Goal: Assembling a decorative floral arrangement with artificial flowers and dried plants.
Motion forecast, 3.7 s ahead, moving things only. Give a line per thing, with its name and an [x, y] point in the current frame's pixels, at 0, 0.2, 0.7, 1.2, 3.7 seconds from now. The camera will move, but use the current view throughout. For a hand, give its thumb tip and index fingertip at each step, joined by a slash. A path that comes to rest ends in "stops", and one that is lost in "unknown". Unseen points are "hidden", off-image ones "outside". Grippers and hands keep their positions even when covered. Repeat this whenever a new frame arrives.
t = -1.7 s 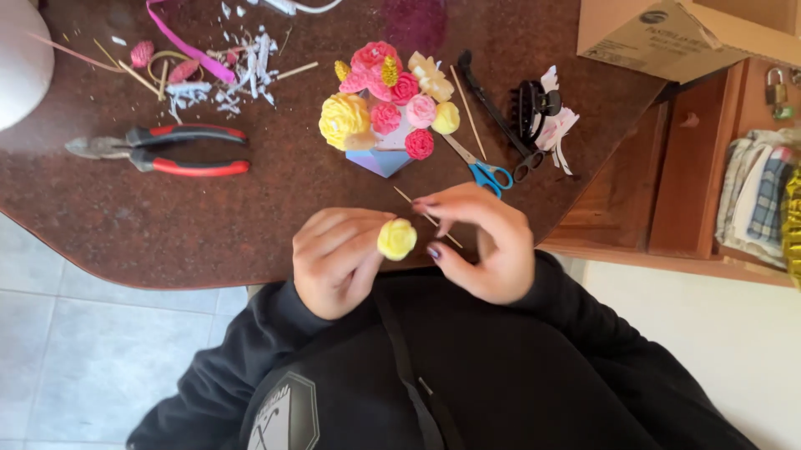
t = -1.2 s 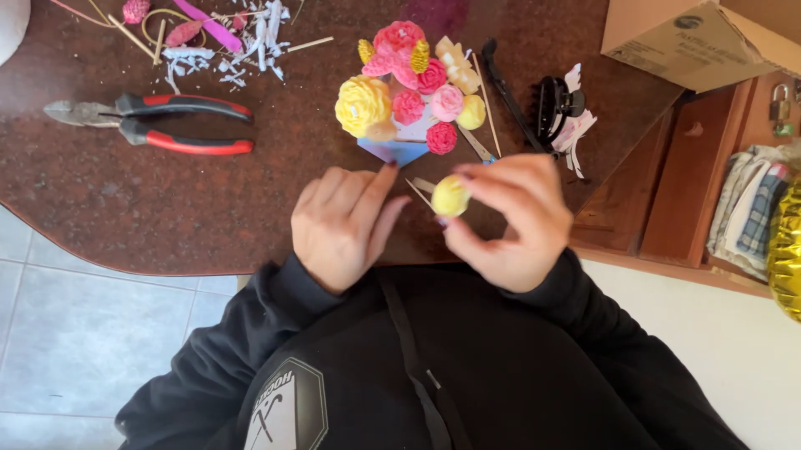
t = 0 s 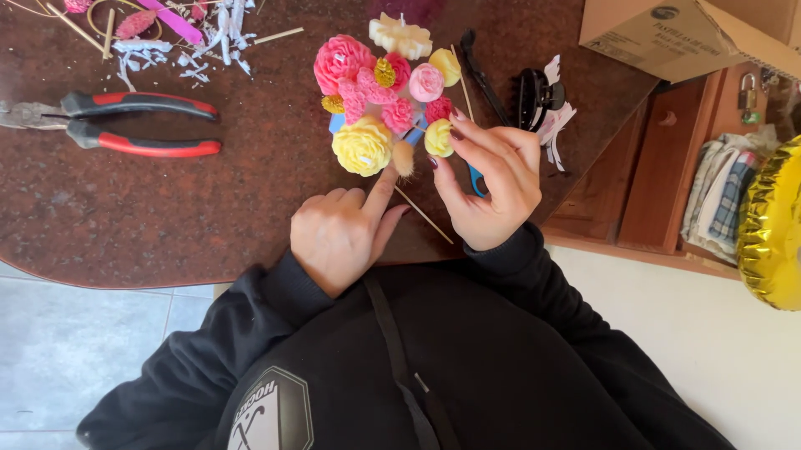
small yellow artificial rose: [439, 138] [438, 137] [430, 135] [422, 137] [426, 110]
cardboard box: [682, 37] [682, 37] [682, 37] [682, 37] [747, 5]
right hand: [439, 154]/[455, 138] [436, 153]/[452, 137] [437, 150]/[442, 122] [427, 157]/[429, 118] [743, 137]/[710, 98]

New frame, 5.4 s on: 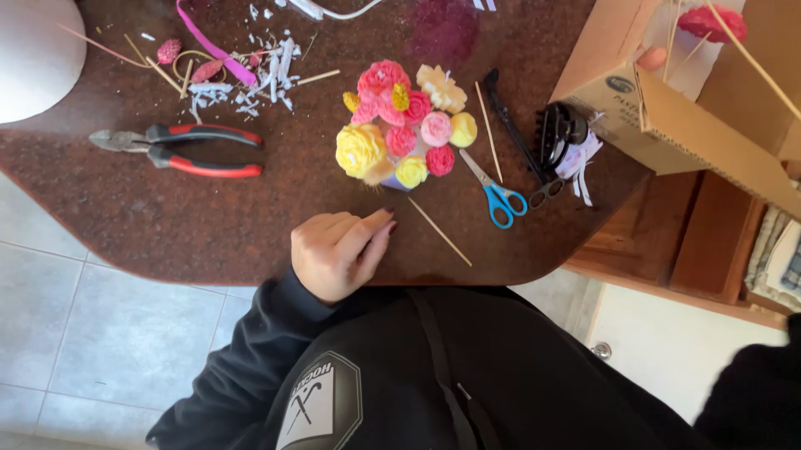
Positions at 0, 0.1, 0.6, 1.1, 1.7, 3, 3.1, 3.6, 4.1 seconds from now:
small pink artificial flower on a stick: hidden hidden [419, 300] [353, 232] [378, 233] [390, 240] stops
left hand: [388, 227]/[386, 211] [388, 232]/[385, 225] [425, 299]/[434, 276] [354, 231]/[358, 222] [368, 238]/[371, 221] [374, 248]/[375, 229] stops

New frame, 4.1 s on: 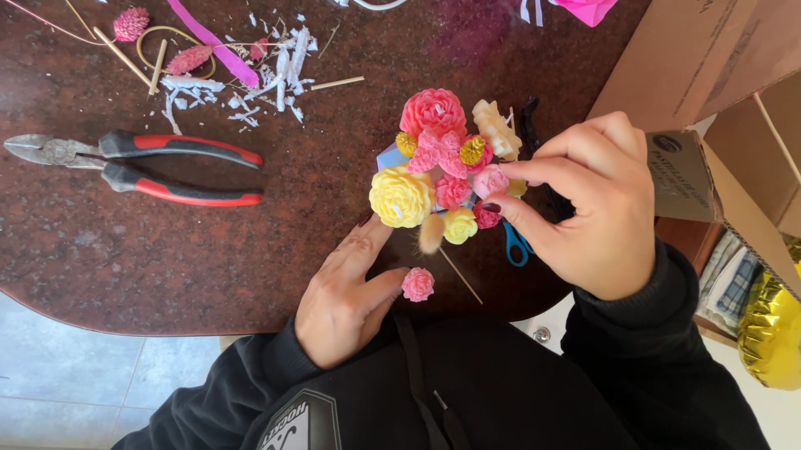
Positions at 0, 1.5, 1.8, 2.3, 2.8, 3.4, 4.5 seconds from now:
small pink artificial flower on a stick: [418, 284] [494, 273] [470, 289] [567, 302] hidden hidden hidden
cardboard box: [716, 131] [716, 131] [716, 131] [716, 131] [716, 131] [788, 188] hidden
left hand: [396, 290]/[403, 272] [416, 299]/[407, 287] [438, 309]/[444, 300] [447, 316]/[454, 294] [416, 284]/[423, 280] [423, 304]/[430, 300] [330, 293]/[338, 299]
right hand: [496, 200]/[505, 170] [492, 289]/[510, 256] [471, 300]/[488, 267] [558, 308]/[579, 297] [661, 104]/[666, 87] [690, 224]/[741, 169] [573, 260]/[579, 252]

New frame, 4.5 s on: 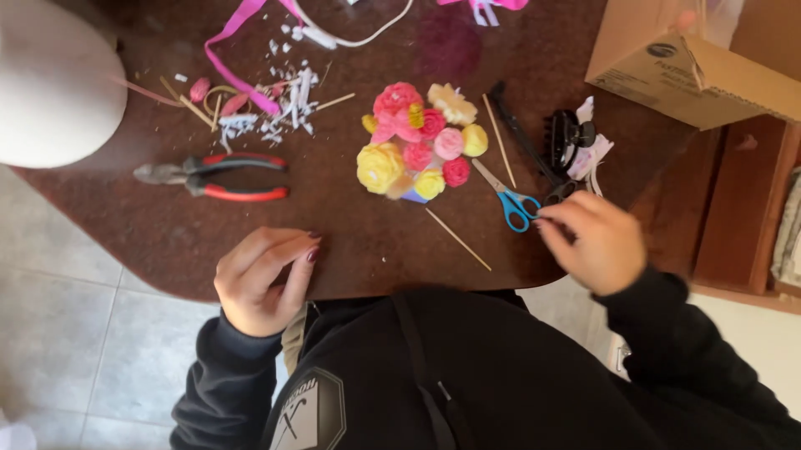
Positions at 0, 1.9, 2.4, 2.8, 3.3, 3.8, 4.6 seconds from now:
blue-handled scissors: [507, 196] outside [485, 3] [517, 52] [490, 57] [409, 61] [416, 61]
green glass vase of dried flowers: hidden outside outside [164, 43] outside stops
left hand: [310, 243]/[310, 241] outside unknown
right hand: [545, 221]/[547, 212] [488, 20]/outside [516, 34]/[532, 11] [549, 76]/[568, 44] [520, 76]/[531, 45] [464, 78]/[481, 22] [461, 81]/[482, 33]

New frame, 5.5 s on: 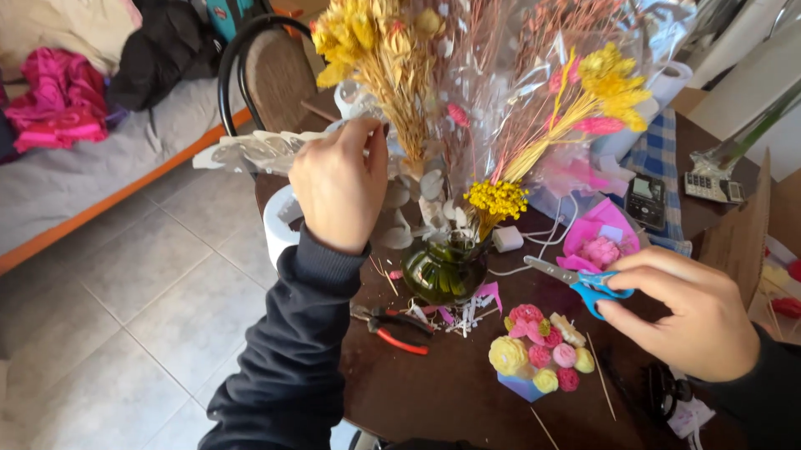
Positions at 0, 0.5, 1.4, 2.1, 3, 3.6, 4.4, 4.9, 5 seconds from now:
blue-handled scissors: [582, 283] [576, 285] [579, 282] [581, 284] [558, 294] [456, 260] [495, 303] [556, 411] [548, 403]
green glass vase of dried flowers: [444, 267] [444, 267] [473, 253] [457, 258] [427, 264] stops
dried eucalyptus sprig: hidden hidden [382, 231] [382, 231] [363, 218] [362, 229] [353, 244] [456, 354] [478, 362]
left hand: [379, 130]/[374, 130] [381, 148]/[377, 149] [471, 261]/[476, 240] [425, 262]/[433, 246] [385, 231]/[373, 222] [396, 233]/[388, 223] [385, 263]/[367, 245] [458, 372]/[456, 367] [472, 385]/[468, 374]
right hand: [603, 301]/[611, 281] [597, 302]/[608, 283] [599, 300]/[609, 285] [598, 300]/[609, 286] [576, 309]/[582, 292] [474, 289]/[500, 281] [516, 334]/[531, 306] [564, 431]/[579, 434] [560, 425]/[573, 426]

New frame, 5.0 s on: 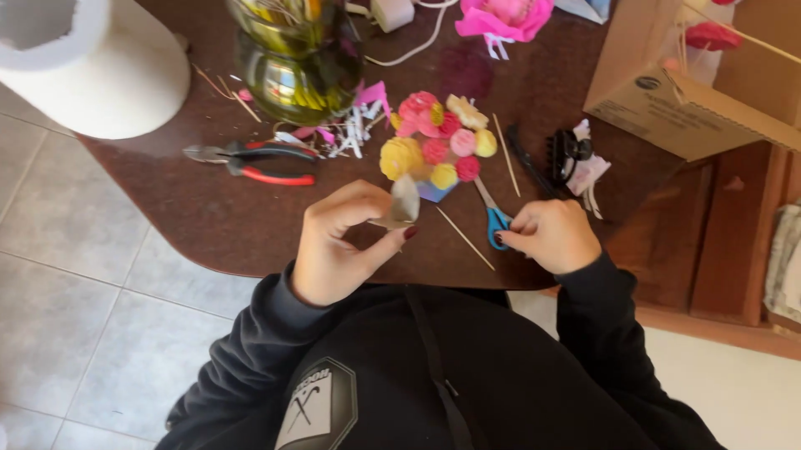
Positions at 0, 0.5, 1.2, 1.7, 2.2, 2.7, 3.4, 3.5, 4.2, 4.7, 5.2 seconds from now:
blue-handled scissors: [493, 216] [478, 183] [478, 183] [478, 183] [493, 213] [510, 247] [475, 265] [476, 267] [492, 220] [477, 196] [477, 196]
dried eucalyptus sprig: [402, 202] [463, 217] [460, 213] [464, 212] [462, 222] [450, 206] [458, 220] [458, 223] [457, 240] [446, 240] [476, 197]
left hand: [402, 229]/[395, 218] [447, 246]/[440, 201] [441, 238]/[429, 193] [440, 253]/[453, 235] [434, 246]/[443, 242] [434, 252]/[440, 236] [434, 264]/[450, 240] [437, 262]/[449, 243] [430, 250]/[435, 251] [426, 250]/[430, 244] [359, 200]/[364, 189]
right hand: [505, 234]/[518, 231] [460, 243]/[458, 230] [458, 237]/[461, 231] [454, 235]/[458, 234] [506, 238]/[513, 232] [517, 267]/[529, 261] [496, 286]/[510, 275] [495, 286]/[508, 275] [514, 243]/[524, 229] [453, 253]/[459, 234] [491, 211]/[491, 206]

